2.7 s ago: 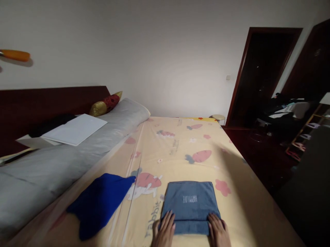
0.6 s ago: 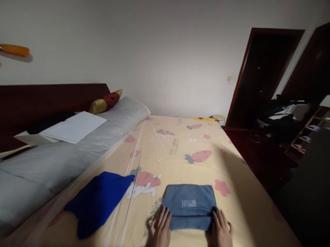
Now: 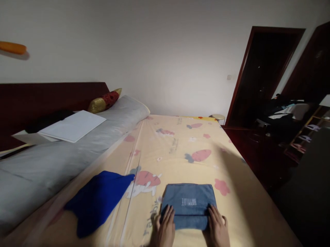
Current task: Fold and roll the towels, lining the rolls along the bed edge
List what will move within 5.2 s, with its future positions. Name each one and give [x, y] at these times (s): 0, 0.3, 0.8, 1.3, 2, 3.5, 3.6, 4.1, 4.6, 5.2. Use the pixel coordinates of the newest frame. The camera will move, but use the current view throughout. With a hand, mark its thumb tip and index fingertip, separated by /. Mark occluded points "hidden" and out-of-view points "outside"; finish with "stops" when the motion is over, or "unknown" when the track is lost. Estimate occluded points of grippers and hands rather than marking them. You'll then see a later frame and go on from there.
left hand: [172, 222]/[177, 210] [182, 221]/[185, 209] [176, 217]/[178, 205] [160, 234]/[167, 218] [183, 221]/[185, 209] [178, 207]/[180, 195] [175, 206]/[176, 194] [169, 206]/[171, 197] [165, 229]/[172, 214] [180, 221]/[182, 206]
right hand: [208, 222]/[206, 212] [208, 218]/[205, 210] [210, 216]/[208, 208] [213, 231]/[211, 219] [195, 220]/[195, 210] [196, 208]/[197, 197] [201, 205]/[203, 194] [211, 204]/[208, 195] [209, 227]/[205, 217] [195, 219]/[195, 205]

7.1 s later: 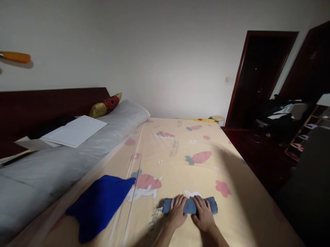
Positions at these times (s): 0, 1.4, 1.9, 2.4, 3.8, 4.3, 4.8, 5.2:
gray-blue towel with white lettering: [190, 206] [199, 226] [201, 227] [253, 212] [255, 202] stops
royal blue towel: [101, 204] [101, 204] [101, 204] [101, 204] [101, 196] [186, 208] [192, 221] [200, 220]
right hand: [195, 216]/[192, 198] [198, 229]/[197, 202] [197, 227]/[195, 210] [263, 185]/[265, 181] unknown

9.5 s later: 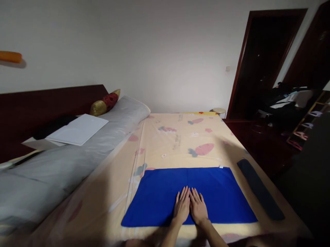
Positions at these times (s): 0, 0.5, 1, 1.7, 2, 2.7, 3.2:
left hand: [186, 198]/[188, 187] [156, 201]/[151, 194] [159, 202]/[155, 194] [175, 192]/[174, 183] [159, 193]/[156, 185] [151, 177]/[148, 171] [184, 179]/[185, 171]
right hand: [192, 200]/[190, 190] [224, 202]/[227, 192] [220, 201]/[223, 191] [208, 192]/[210, 184] [225, 192]/[228, 183] [224, 177]/[226, 169] [190, 181]/[189, 173]

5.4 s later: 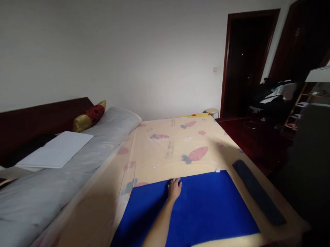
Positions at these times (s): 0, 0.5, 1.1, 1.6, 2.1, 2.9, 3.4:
royal blue towel: [186, 209] [184, 209] [185, 201] [181, 173] [180, 178] [192, 202] [193, 206]
left hand: [181, 183]/[180, 179] [183, 178]/[181, 178] [167, 154]/[166, 156] [126, 157]/[125, 152] [139, 153]/[137, 151] outside/[161, 246] outside

